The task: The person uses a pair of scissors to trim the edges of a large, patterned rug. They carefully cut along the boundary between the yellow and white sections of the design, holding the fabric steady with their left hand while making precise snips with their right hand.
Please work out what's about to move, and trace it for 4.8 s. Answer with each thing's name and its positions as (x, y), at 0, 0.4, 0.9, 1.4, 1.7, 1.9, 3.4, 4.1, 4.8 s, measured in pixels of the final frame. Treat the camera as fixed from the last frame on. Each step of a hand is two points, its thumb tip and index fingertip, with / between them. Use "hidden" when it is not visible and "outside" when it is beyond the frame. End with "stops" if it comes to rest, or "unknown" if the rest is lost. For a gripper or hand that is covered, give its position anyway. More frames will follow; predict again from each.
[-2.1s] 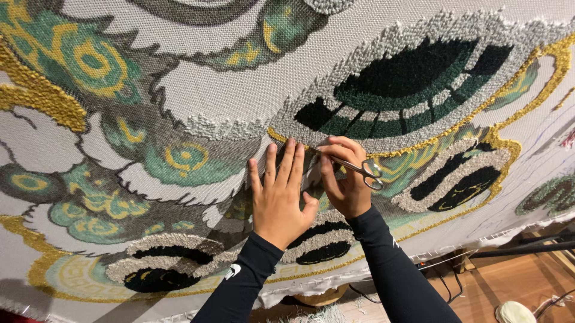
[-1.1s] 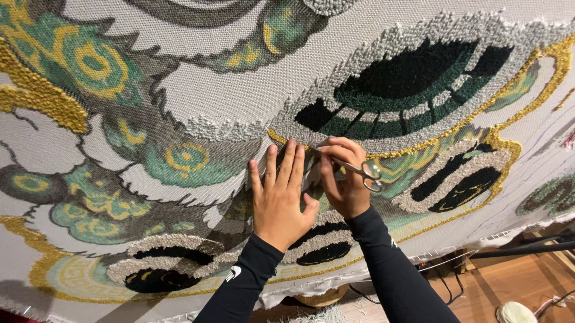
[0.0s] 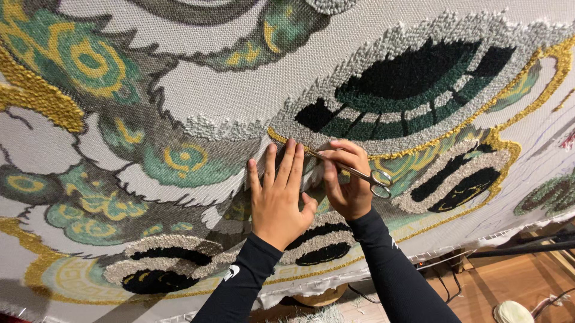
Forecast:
small metal scissors: (356, 172) (350, 172) (357, 173) (344, 168) (356, 172) (350, 169) (355, 174) (353, 172) (349, 170)

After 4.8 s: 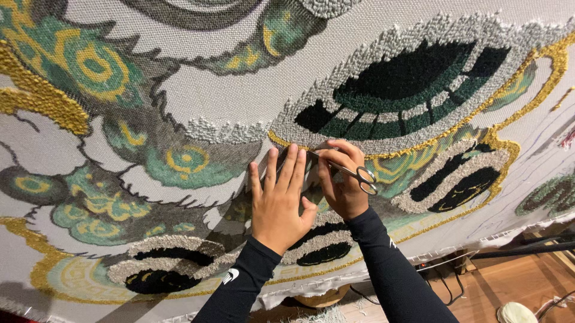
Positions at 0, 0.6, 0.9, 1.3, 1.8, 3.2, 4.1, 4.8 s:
small metal scissors: (348, 170) (376, 180) (373, 182) (366, 183) (367, 182) (356, 175) (349, 172) (358, 173)
left hand: (304, 200)/(300, 151) (301, 199)/(309, 160) (295, 192)/(305, 154) (295, 195)/(304, 159) (298, 195)/(312, 160) (295, 193)/(305, 155) stops
right hand: (322, 161)/(324, 152) (345, 169)/(347, 161) (344, 170)/(343, 160) (338, 171)/(337, 162) (336, 172)/(337, 163) (330, 164)/(329, 155) (325, 162)/(328, 153) (330, 163)/(332, 154)

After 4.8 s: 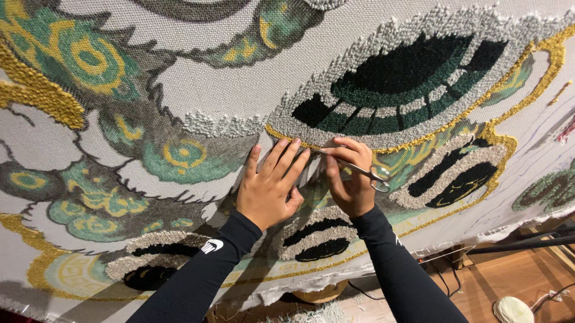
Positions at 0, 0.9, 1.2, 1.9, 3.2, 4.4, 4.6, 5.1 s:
small metal scissors: (357, 168) (362, 168) (358, 166) (368, 172) (359, 172) (357, 170) (354, 169) (368, 177)
right hand: (329, 158)/(330, 149) (333, 157)/(333, 150) (329, 154)/(330, 146) (338, 159)/(338, 152) (332, 160)/(332, 152) (332, 158)/(333, 151) (331, 157)/(333, 150) (339, 163)/(341, 156)

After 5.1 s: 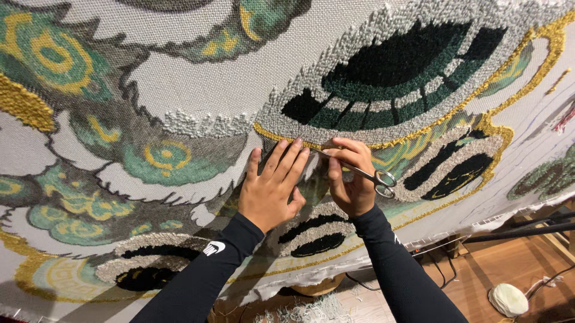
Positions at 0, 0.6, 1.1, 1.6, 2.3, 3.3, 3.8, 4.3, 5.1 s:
small metal scissors: (361, 172) (359, 171) (359, 170) (358, 168) (350, 165) (354, 166) (358, 168) (357, 170) (366, 171)

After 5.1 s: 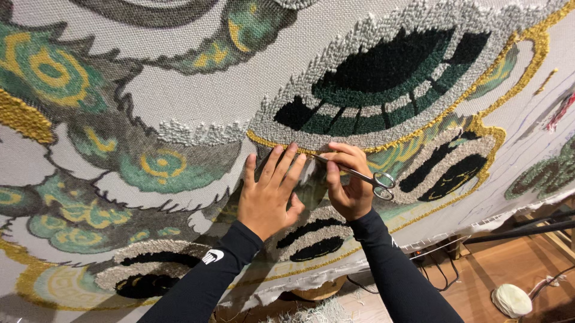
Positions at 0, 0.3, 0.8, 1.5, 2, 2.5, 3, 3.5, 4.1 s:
small metal scissors: (360, 175) (362, 176) (358, 173) (353, 171) (346, 167) (360, 172) stops
left hand: (295, 197)/(301, 155) (295, 190)/(301, 150) (293, 186)/(297, 144) (293, 189)/(296, 144) (293, 187)/(296, 142) (293, 187)/(296, 142) (294, 188)/(295, 143) (296, 186)/(302, 142) (296, 186)/(301, 140)

